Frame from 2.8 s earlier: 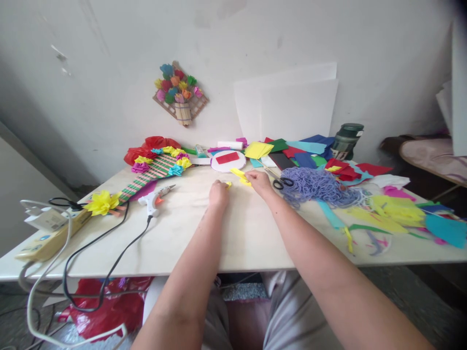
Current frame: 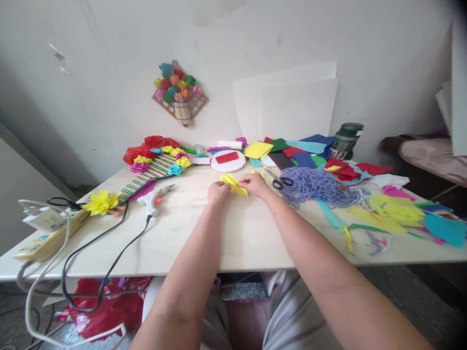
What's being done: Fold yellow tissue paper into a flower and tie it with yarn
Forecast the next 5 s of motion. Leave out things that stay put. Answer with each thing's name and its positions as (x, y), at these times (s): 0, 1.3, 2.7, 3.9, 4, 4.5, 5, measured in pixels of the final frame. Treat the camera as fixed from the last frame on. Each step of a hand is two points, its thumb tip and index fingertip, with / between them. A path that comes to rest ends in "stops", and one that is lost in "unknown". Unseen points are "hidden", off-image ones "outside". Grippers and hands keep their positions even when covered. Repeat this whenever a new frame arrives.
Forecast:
left hand: (229, 185)/(230, 189) (232, 185)/(231, 190) (227, 183)/(228, 187) (227, 183)/(227, 181) (226, 183)/(226, 180) (232, 189)/(237, 190) (234, 188)/(236, 191)
right hand: (239, 184)/(238, 183) (238, 186)/(238, 185) (232, 189)/(229, 187) (242, 186)/(240, 184) (242, 186)/(240, 184) (243, 182)/(241, 180) (262, 179)/(256, 175)

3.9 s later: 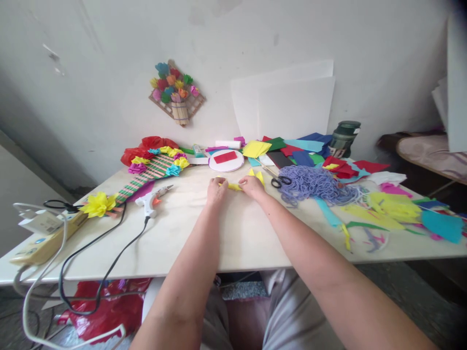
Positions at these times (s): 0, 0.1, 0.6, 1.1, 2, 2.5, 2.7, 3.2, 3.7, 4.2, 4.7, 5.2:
folded yellow tissue paper strip: (258, 176) (258, 176) (258, 176) (253, 177) (253, 174) (249, 164) (242, 163) (221, 173) (221, 176) stops
left hand: (226, 182)/(225, 181) (225, 183)/(224, 180) (230, 189)/(235, 190) (232, 188)/(235, 191) (234, 190)/(236, 189) (234, 186)/(235, 185) (230, 180)/(232, 181) (227, 175)/(226, 173) (225, 177)/(224, 178) (225, 177)/(223, 179) (227, 177)/(223, 181) (229, 179)/(225, 183)
right hand: (240, 186)/(239, 184) (240, 186)/(239, 184) (242, 182)/(240, 180) (260, 178)/(254, 175) (259, 183)/(258, 182) (256, 173)/(253, 171) (251, 173)/(246, 168) (239, 179)/(230, 175) (239, 181)/(230, 166) (237, 175)/(232, 177) (238, 178)/(240, 179) (236, 177)/(236, 177)

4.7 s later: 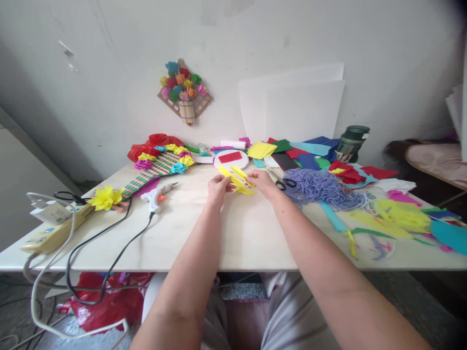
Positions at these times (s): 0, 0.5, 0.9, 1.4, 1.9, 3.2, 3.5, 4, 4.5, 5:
right hand: (244, 178)/(245, 179) (242, 177)/(241, 177) (239, 180)/(240, 179) (240, 180)/(238, 176) (239, 178)/(236, 176) (240, 178)/(239, 173) (241, 179)/(241, 176) (243, 178)/(239, 175) stops

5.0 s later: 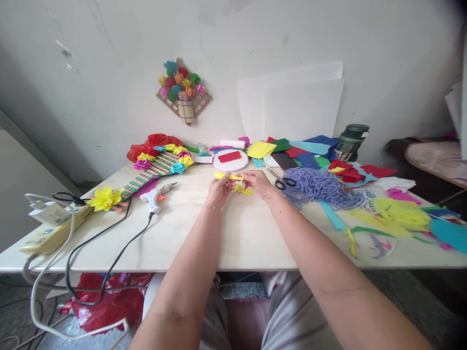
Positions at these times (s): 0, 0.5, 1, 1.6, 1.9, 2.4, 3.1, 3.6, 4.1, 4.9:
folded yellow tissue paper strip: (230, 176) (233, 175) (231, 175) (231, 174) (230, 172) (220, 172) (221, 172) (224, 174) (225, 174) (232, 174)
left hand: (230, 173)/(231, 176) (231, 173)/(231, 179) (233, 173)/(232, 181) (233, 173)/(232, 181) (235, 173)/(233, 180) (222, 168)/(221, 176) (223, 169)/(221, 176) (225, 170)/(223, 178) (230, 173)/(226, 180) (235, 176)/(232, 182)
right hand: (241, 175)/(237, 176) (239, 173)/(236, 177) (237, 175)/(238, 181) (235, 177)/(238, 183) (235, 175)/(236, 180) (251, 177)/(249, 180) (242, 190)/(243, 190) (245, 190)/(244, 188) (250, 186)/(247, 186) (239, 178)/(239, 176)

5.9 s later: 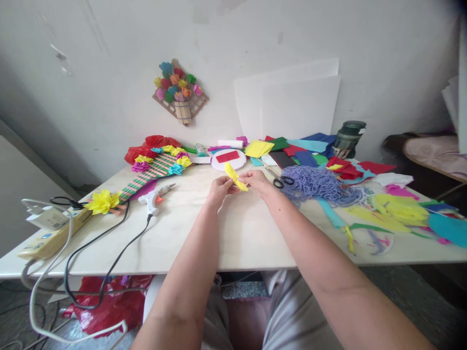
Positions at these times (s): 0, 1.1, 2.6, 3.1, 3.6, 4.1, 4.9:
folded yellow tissue paper strip: (233, 175) (233, 175) (211, 174) (213, 177) (217, 178) (218, 178) (227, 178)
folded yellow tissue paper strip: (221, 189) (221, 189) (221, 189) (222, 187) (225, 193) (226, 192) (236, 179)
left hand: (236, 179)/(236, 182) (236, 177)/(235, 181) (214, 173)/(213, 177) (216, 175)/(215, 178) (220, 175)/(219, 180) (220, 176)/(219, 179) (226, 176)/(229, 178)
right hand: (238, 179)/(240, 178) (235, 175)/(232, 176) (232, 188)/(228, 185) (227, 193)/(221, 190) (234, 191)/(226, 190) (231, 191)/(225, 193) (238, 178)/(237, 178)

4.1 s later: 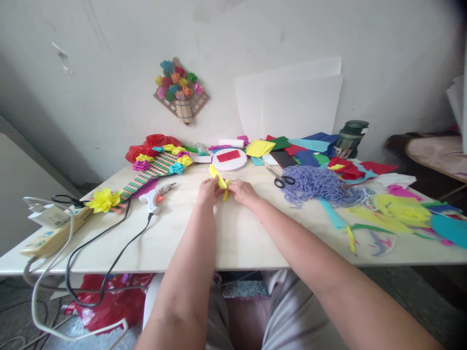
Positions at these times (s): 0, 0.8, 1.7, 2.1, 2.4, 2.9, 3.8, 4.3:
folded yellow tissue paper strip: (218, 177) (228, 177) (231, 177) stops
folded yellow tissue paper strip: (226, 192) (236, 178) (235, 177) (235, 177) (237, 177) (236, 178) hidden hidden
left hand: (220, 175)/(219, 178) (227, 175)/(229, 177) (232, 178)/(231, 181) (230, 177)/(231, 181) (229, 177)/(231, 178) (230, 177)/(229, 181) (234, 181)/(232, 185) (232, 181)/(231, 185)
right hand: (231, 191)/(226, 192) (239, 178)/(238, 178) (237, 174)/(236, 178) (236, 176)/(236, 179) (238, 173)/(238, 178) (237, 175)/(238, 179) (238, 179)/(238, 183) (237, 179)/(238, 186)

